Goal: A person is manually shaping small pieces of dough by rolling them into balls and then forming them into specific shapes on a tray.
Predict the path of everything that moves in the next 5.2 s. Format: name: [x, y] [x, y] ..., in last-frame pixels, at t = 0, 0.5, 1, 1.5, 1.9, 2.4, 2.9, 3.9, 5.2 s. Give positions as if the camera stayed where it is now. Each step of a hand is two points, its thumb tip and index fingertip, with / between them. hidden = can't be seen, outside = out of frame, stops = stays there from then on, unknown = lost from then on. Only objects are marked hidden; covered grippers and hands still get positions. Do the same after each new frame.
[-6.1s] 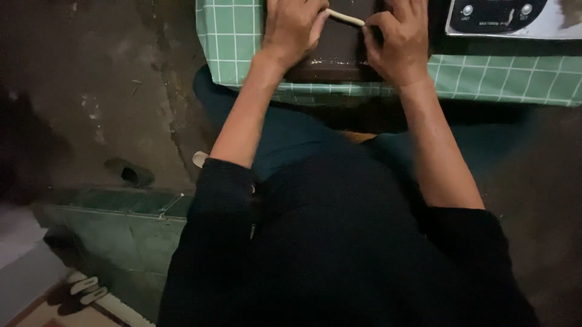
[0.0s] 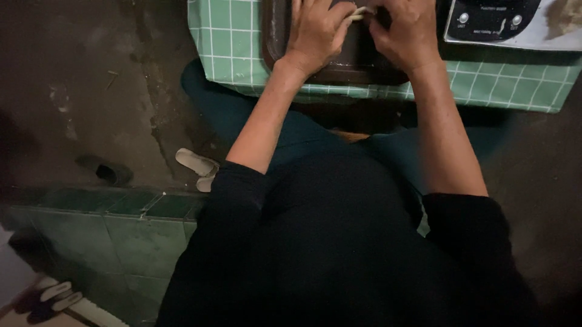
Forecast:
pale dough strand: [360, 13] [360, 21] [364, 22] [365, 31] [373, 35] [375, 39] [371, 40] [367, 46] [365, 46]
left hand: [348, 16]/[351, 10] [351, 22]/[347, 19] [352, 25]/[349, 19] [353, 35]/[353, 31] [361, 41]/[364, 37] [362, 48]/[365, 41] [357, 46]/[361, 39] [354, 51]/[358, 43] [351, 49]/[356, 40]
right hand: [374, 11]/[376, 7] [372, 14]/[377, 15] [373, 22]/[376, 16] [377, 40]/[376, 27] [385, 40]/[384, 24] [390, 42]/[388, 30] [383, 45]/[383, 34] [380, 54]/[375, 40] [378, 54]/[375, 43]

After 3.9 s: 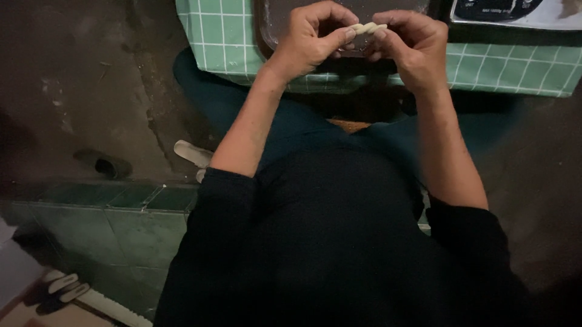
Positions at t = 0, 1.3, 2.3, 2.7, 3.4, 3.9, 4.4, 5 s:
pale dough strand: [366, 29] [364, 29] [363, 27] [361, 17] [362, 13] [366, 11] outside outside
left hand: [353, 35]/[357, 26] [349, 33]/[355, 22] [346, 31]/[353, 22] [341, 14]/[346, 6] [348, 12]/[348, 8] [348, 13]/[348, 8] outside outside
right hand: [381, 37]/[376, 22] [378, 37]/[375, 25] [380, 25]/[377, 39] [393, 16]/[388, 20] [376, 27]/[378, 12] [378, 17]/[380, 14] [371, 11]/outside outside

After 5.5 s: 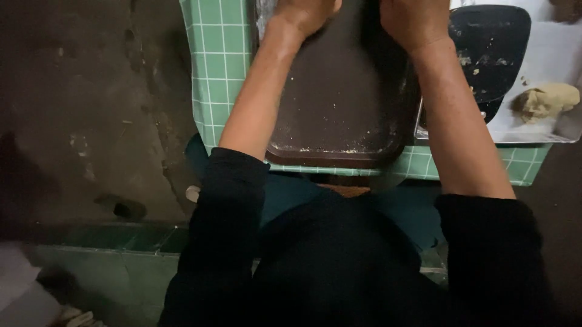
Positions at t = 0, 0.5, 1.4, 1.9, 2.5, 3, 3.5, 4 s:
pale dough strand: [353, 37] [362, 1] outside hidden hidden hidden hidden hidden

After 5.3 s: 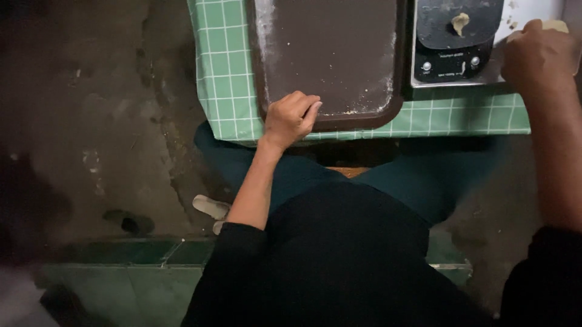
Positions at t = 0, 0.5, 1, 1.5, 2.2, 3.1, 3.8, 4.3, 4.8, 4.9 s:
right hand: [513, 53]/[522, 42] [522, 51]/[530, 45] [519, 55]/[520, 44] [524, 53]/[534, 48] [532, 54]/[532, 50] [527, 58]/[533, 53] [527, 48]/[529, 51] [524, 56]/[535, 48] [524, 56]/[535, 47] [520, 59]/[532, 45]

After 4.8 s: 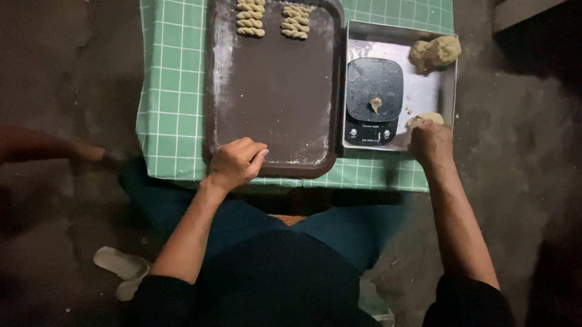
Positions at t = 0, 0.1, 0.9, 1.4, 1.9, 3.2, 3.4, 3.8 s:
small dough piece: [376, 104] [376, 104] [376, 104] [376, 104] [376, 104] [296, 127] [292, 130] [296, 133]
left hand: [265, 150]/[265, 149] [265, 150]/[265, 149] [266, 150]/[266, 150] [267, 150]/[267, 149] [265, 149]/[266, 151] [305, 132]/[308, 122] [296, 133]/[303, 124] [295, 143]/[305, 125]
right hand: [414, 136]/[420, 131] [412, 137]/[419, 129] [411, 129]/[418, 132] [416, 134]/[419, 131] [383, 104]/[382, 95] [303, 139]/[301, 128] [298, 141]/[300, 128] [298, 135]/[294, 133]

